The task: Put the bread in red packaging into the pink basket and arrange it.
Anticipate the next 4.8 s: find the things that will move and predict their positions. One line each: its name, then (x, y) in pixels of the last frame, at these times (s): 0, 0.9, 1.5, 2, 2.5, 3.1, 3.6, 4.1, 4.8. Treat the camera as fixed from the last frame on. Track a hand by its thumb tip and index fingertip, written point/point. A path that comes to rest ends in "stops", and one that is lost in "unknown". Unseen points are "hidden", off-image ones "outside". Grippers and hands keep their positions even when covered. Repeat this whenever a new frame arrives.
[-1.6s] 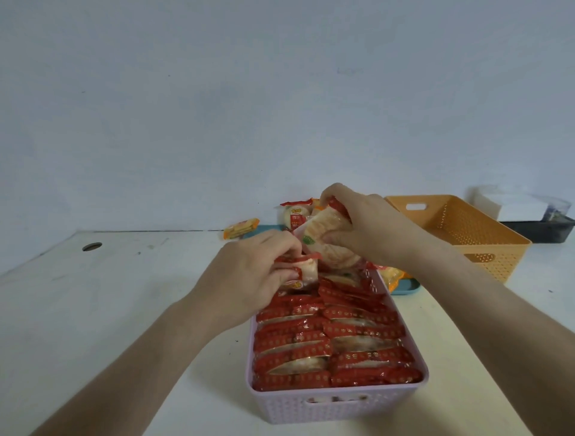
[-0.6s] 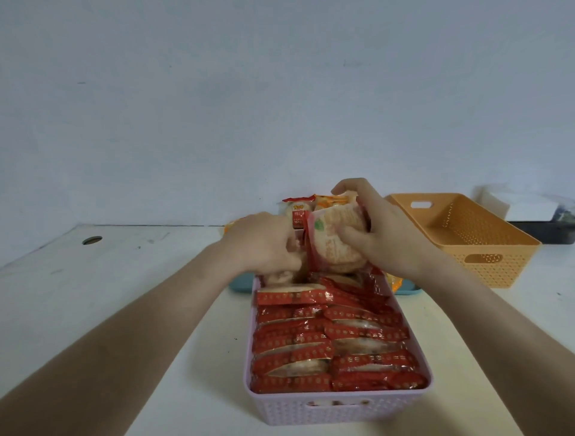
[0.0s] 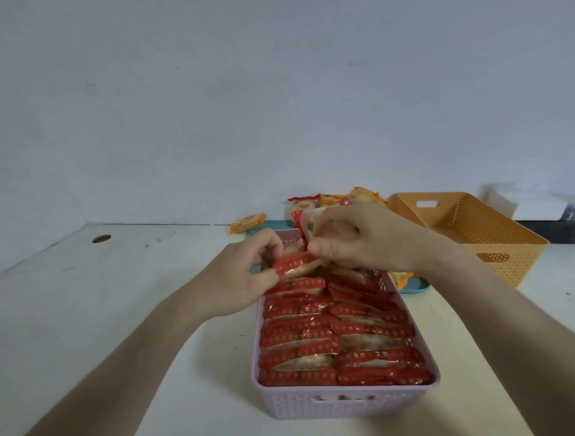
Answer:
red-wrapped round bread: (319, 225) (322, 226) (322, 226) (322, 226) (322, 226) (328, 239) (332, 246) (353, 237) (353, 255)
red-wrapped round bread: (296, 264) (283, 271) (291, 273) (291, 273) (291, 273) (291, 273) (291, 273) hidden hidden
red-wrapped round bread: hidden hidden (282, 217) (295, 250) (296, 257) (294, 261) (294, 261) hidden hidden
red-wrapped round bread: hidden (366, 226) (366, 226) (357, 256) (335, 223) (286, 238) (299, 244) hidden hidden
left hand: (281, 268)/(283, 260) (275, 243)/(288, 243) (276, 206)/(275, 194) (279, 249)/(297, 249) (278, 258)/(305, 250) (266, 243)/(281, 244) (297, 236)/(290, 244) (334, 248)/(332, 247) (345, 230)/(361, 229)
right hand: (308, 244)/(314, 240) (283, 295)/(277, 251) (295, 274)/(290, 248) (321, 221)/(320, 198) (333, 210)/(335, 179) (284, 230)/(270, 224) (330, 247)/(329, 230) (352, 216)/(340, 212) (360, 225)/(346, 202)

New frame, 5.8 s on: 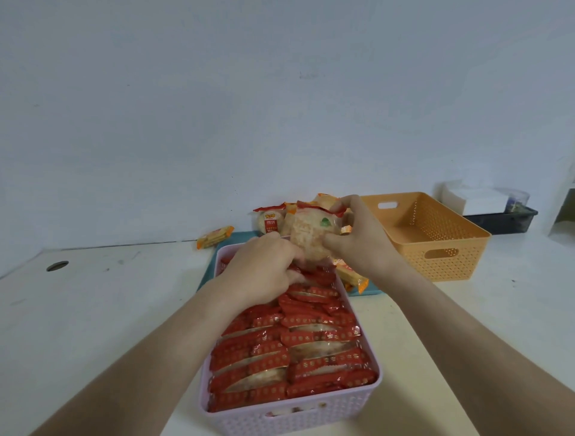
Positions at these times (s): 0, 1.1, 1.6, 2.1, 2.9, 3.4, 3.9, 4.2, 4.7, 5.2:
red-wrapped round bread: hidden (247, 256) hidden hidden (247, 261) (250, 261) (238, 266) stops
red-wrapped round bread: (313, 234) (294, 255) (285, 244) (283, 259) (280, 262) (284, 263) (287, 268) (290, 272) (294, 278) (294, 278)
red-wrapped round bread: (270, 220) (270, 220) (270, 220) (270, 220) (270, 220) (270, 220) (270, 220) (270, 220) (268, 217) (259, 215)
left hand: (310, 274)/(308, 264) (296, 269)/(287, 286) (288, 276)/(286, 278) (272, 278)/(276, 256) (248, 266)/(250, 250) (252, 262)/(249, 257) (267, 306)/(262, 266) (265, 307)/(265, 276) (253, 217)/(263, 210) (247, 217)/(261, 198)
right hand: (322, 236)/(328, 209) (291, 252)/(293, 245) (288, 236)/(283, 226) (271, 244)/(274, 244) (267, 275)/(270, 253) (289, 266)/(279, 249) (276, 276)/(259, 267) (271, 282)/(251, 268) (277, 207)/(277, 195) (266, 205)/(269, 198)

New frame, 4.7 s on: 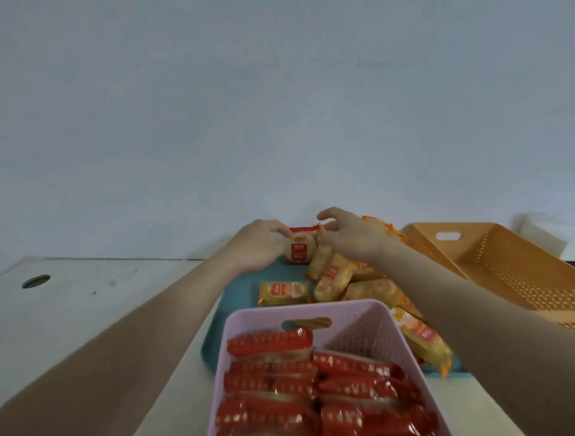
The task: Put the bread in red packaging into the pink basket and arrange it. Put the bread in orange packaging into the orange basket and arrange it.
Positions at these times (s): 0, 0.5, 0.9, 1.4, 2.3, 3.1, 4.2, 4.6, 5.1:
pink perforated basket: (323, 396) (323, 396) (323, 396) (323, 396) (323, 396) (301, 368) (123, 310) stops
red-wrapped round bread: (301, 245) (289, 240) (342, 266) (343, 338) (357, 386) (357, 386) hidden hidden hidden
bunch of orange-wrapped breads: hidden hidden hidden hidden (458, 379) (458, 379) (458, 379) (458, 379) (386, 306)
left hand: (282, 244)/(294, 235) (274, 243)/(293, 219) (323, 322)/(337, 302) (327, 358)/(308, 319) outside/(325, 357) outside (135, 372)/(143, 347) (350, 355)/(313, 288) (383, 335)/(349, 257)
right hand: (316, 234)/(314, 216) (298, 226)/(301, 218) (348, 263)/(338, 238) (363, 321)/(327, 295) (345, 414)/(357, 331) (417, 420)/outside (262, 389)/(254, 328) (375, 346)/(417, 270) (355, 314)/(358, 277)

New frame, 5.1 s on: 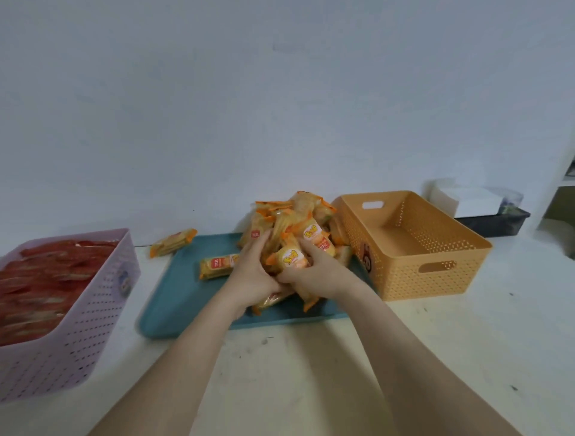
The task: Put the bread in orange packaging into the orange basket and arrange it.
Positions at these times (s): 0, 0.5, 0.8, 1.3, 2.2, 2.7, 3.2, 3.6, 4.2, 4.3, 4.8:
orange perforated basket: (411, 244) (411, 244) (411, 244) (411, 244) (411, 244) (411, 244) (411, 244) (411, 244) (411, 244) (421, 244) (433, 198)
bunch of orange-wrapped breads: (292, 261) (317, 183) (431, 152) (411, 237) (411, 237) hidden hidden hidden hidden hidden hidden
bunch of orange-wrapped breads: (292, 218) (292, 218) (292, 218) (307, 229) (329, 179) (386, 217) (399, 232) (399, 232) hidden hidden hidden
bunch of orange-wrapped breads: hidden hidden hidden hidden (322, 250) (322, 250) (313, 239) (312, 248) (393, 221) (397, 223) hidden
orange-wrapped bread: hidden hidden hidden (322, 340) (322, 340) (322, 340) (322, 340) (322, 340) (330, 332) (323, 327) (304, 292)
left hand: (302, 289)/(278, 228) (309, 192)/(305, 160) (418, 167)/(405, 132) (297, 195)/(283, 177) (328, 157)/(324, 146) (386, 200)/(404, 154) (303, 267)/(308, 236) (303, 263)/(312, 229) (350, 350)/(334, 291) (343, 349)/(326, 300) (323, 308)/(307, 271)
right hand: (277, 274)/(286, 244) (303, 175)/(298, 180) (420, 133)/(429, 140) (336, 202)/(342, 177) (335, 158)/(329, 148) (391, 207)/(394, 184) (309, 254)/(311, 241) (302, 251)/(305, 234) (369, 252)/(387, 233) (369, 261)/(386, 241) (377, 246)/(386, 261)

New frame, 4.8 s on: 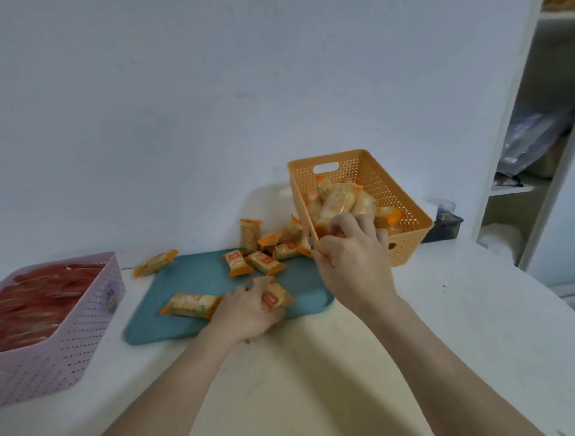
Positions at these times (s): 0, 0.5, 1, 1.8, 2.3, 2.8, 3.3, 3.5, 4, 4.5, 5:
orange perforated basket: (358, 209) (311, 299) (291, 308) (254, 331) (237, 323) stops
orange-wrapped bread: (272, 297) (207, 235) (278, 289) hidden hidden hidden hidden hidden hidden hidden hidden
orange-wrapped bread: hidden hidden hidden hidden hidden (268, 307) (263, 309) (261, 310) (256, 312) (263, 294) (275, 306)
left hand: (286, 307)/(273, 278) (228, 243)/(216, 233) (267, 275)/(266, 259) (262, 331)/(254, 246) (255, 353)/(266, 350) (245, 333)/(247, 348) (234, 303)/(257, 288) (237, 297)/(259, 288) (252, 315)/(216, 334) (260, 316)/(247, 333) (264, 307)/(264, 305)
right hand: (319, 249)/(327, 260) (244, 338)/(258, 340) (278, 296)/(289, 253) (273, 301)/(283, 286) (289, 358)/(281, 325) (275, 300)/(285, 303) (280, 319)/(283, 316) (285, 309)/(286, 309) (260, 321)/(278, 317) (257, 283)/(271, 300) (246, 290)/(288, 310)

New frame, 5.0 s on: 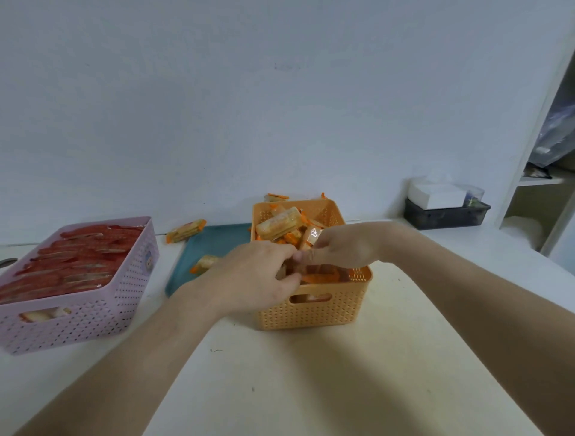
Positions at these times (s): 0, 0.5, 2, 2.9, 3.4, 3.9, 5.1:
orange-wrapped bread: (314, 271) (308, 266) (314, 296) stops
orange-wrapped bread: hidden hidden hidden (277, 275) hidden hidden (267, 294)
orange-wrapped bread: hidden hidden hidden hidden (320, 250) (320, 258) (344, 282)
left hand: (306, 271)/(304, 270) (333, 285)/(310, 295) (283, 242)/(298, 242) (295, 276)/(294, 275) (337, 294)/(319, 296) (333, 292)/(314, 291) (300, 269)/(310, 270)
right hand: (290, 254)/(325, 277) (327, 276)/(331, 274) (331, 239)/(318, 231) (306, 270)/(301, 267) (328, 239)/(319, 229) (311, 259)/(315, 248) (309, 266)/(282, 244)

